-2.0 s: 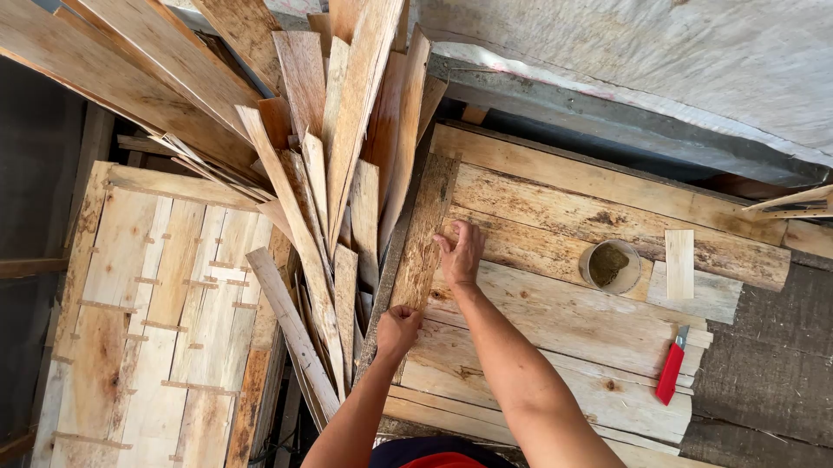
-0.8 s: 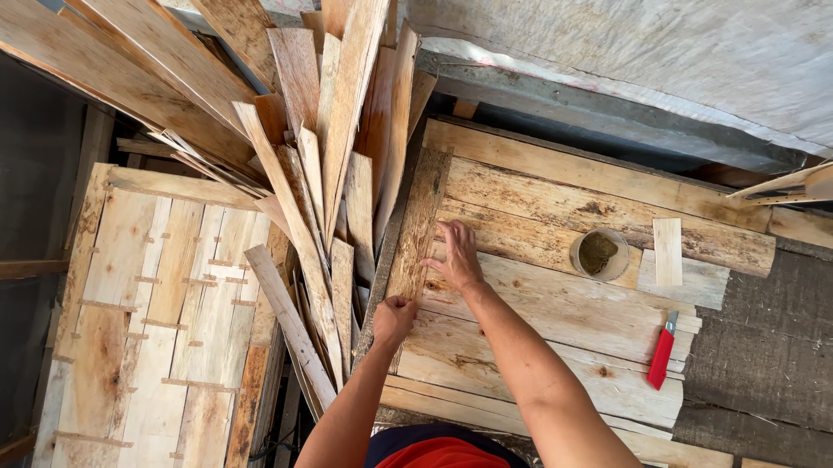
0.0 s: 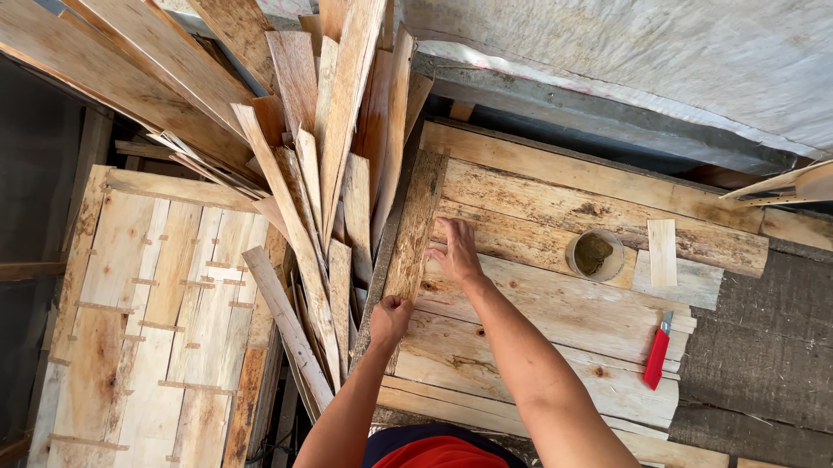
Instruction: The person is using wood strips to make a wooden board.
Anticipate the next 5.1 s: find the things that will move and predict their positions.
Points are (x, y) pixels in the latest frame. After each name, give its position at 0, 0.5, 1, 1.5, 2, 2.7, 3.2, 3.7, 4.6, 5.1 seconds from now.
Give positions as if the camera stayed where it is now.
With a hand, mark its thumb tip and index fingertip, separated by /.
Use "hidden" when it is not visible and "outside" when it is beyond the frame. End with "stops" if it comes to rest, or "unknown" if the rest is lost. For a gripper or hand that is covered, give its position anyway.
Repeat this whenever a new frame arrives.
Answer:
right hand: (424, 253)/(438, 217) (432, 227)/(446, 216) (428, 239)/(442, 219) (428, 254)/(438, 257) (423, 252)/(438, 256) (424, 251)/(438, 253) (421, 253)/(437, 255) (428, 250)/(437, 257) (426, 258)/(439, 255) (414, 270)/(432, 257)

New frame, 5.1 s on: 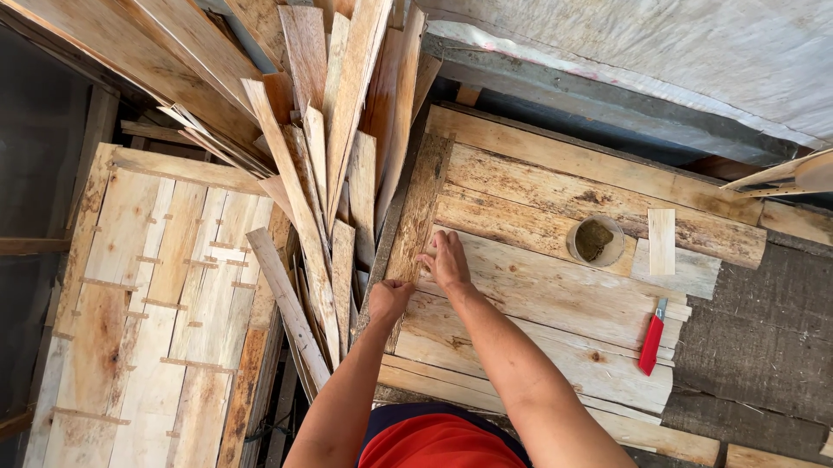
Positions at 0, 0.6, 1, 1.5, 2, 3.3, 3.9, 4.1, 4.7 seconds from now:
left hand: (412, 287)/(406, 291) (412, 285)/(406, 289) (407, 291)/(401, 292) (400, 290)/(398, 283) (401, 287)/(398, 281) (427, 271)/(417, 241) (434, 252)/(418, 222) (434, 246)/(420, 216) (430, 234)/(423, 206)
right hand: (416, 257)/(434, 244) (413, 265)/(431, 248) (413, 267)/(431, 246) (412, 272)/(430, 245) (412, 286)/(428, 251) (455, 285)/(456, 262) (455, 275)/(458, 260) stops

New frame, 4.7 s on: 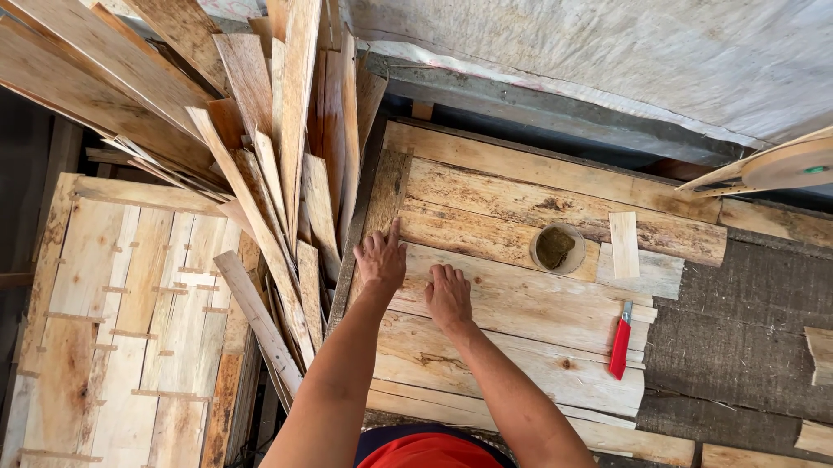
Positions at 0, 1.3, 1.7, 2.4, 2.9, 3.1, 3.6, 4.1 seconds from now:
left hand: (403, 245)/(394, 217) (399, 301)/(387, 271) (417, 313)/(412, 284) (425, 310)/(420, 281) (423, 310)/(420, 282) (402, 300)/(399, 279) (378, 312)/(370, 289) (376, 313)/(367, 288)
right hand: (429, 285)/(432, 272) (441, 297)/(438, 277) (460, 289)/(466, 286) (499, 264)/(521, 245) (492, 255)/(519, 234) (490, 265)/(508, 242) (397, 296)/(399, 276) (379, 293)/(377, 274)

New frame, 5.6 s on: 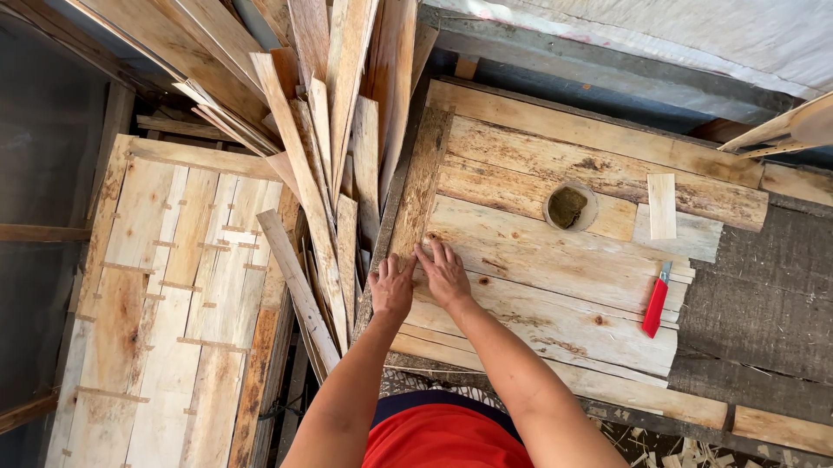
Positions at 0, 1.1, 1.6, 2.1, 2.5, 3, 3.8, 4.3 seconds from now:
right hand: (442, 270)/(415, 244) (433, 260)/(432, 240) (435, 273)/(443, 258) stops

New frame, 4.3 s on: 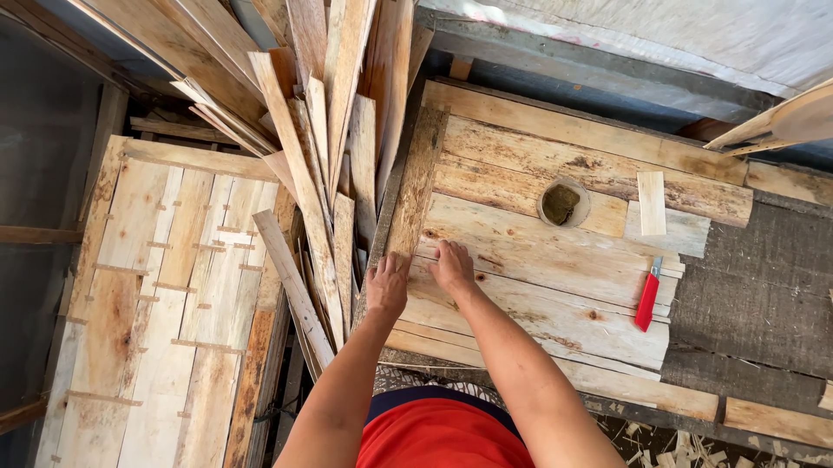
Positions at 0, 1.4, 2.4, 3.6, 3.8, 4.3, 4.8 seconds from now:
left hand: (397, 282)/(408, 253) (413, 246)/(399, 242) (402, 243)/(391, 241) (394, 263)/(392, 246) (395, 277)/(388, 248) (372, 280)/(381, 256) (386, 289)/(386, 274)
right hand: (430, 267)/(439, 256) (409, 257)/(430, 241) (408, 221)/(435, 225) (426, 244)/(429, 225) (431, 270)/(436, 237) (435, 274)/(442, 242) (439, 273)/(446, 241)

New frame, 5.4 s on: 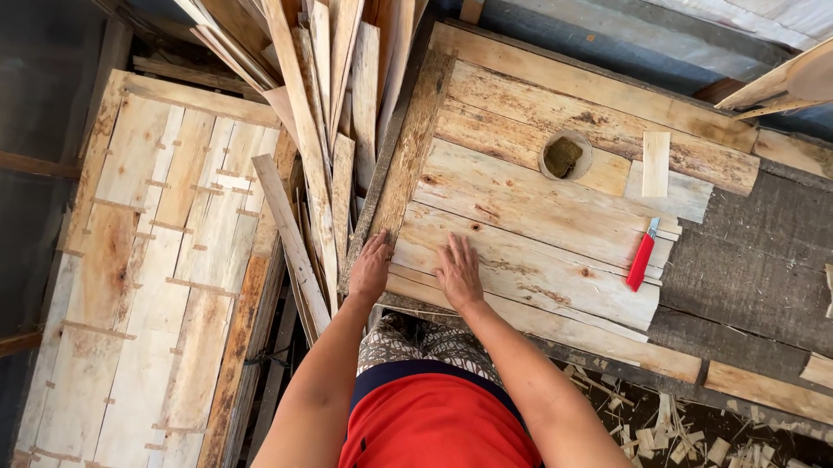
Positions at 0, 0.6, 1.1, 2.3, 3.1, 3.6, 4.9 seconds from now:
red utility knife: (642, 257) (642, 257) (642, 257) (699, 251) (614, 234) (515, 262) (456, 260)
left hand: (386, 263)/(390, 254) (382, 254)/(389, 251) (407, 272)/(411, 248) (524, 282)/(528, 257) (494, 270)/(496, 249) (415, 253)/(435, 232) (408, 249)/(429, 219)
right hand: (433, 271)/(442, 250) (430, 276)/(441, 265) (436, 272)/(445, 262) (643, 271)/(664, 261) (583, 251)/(588, 233) (497, 270)/(495, 256) (461, 270)/(454, 257)

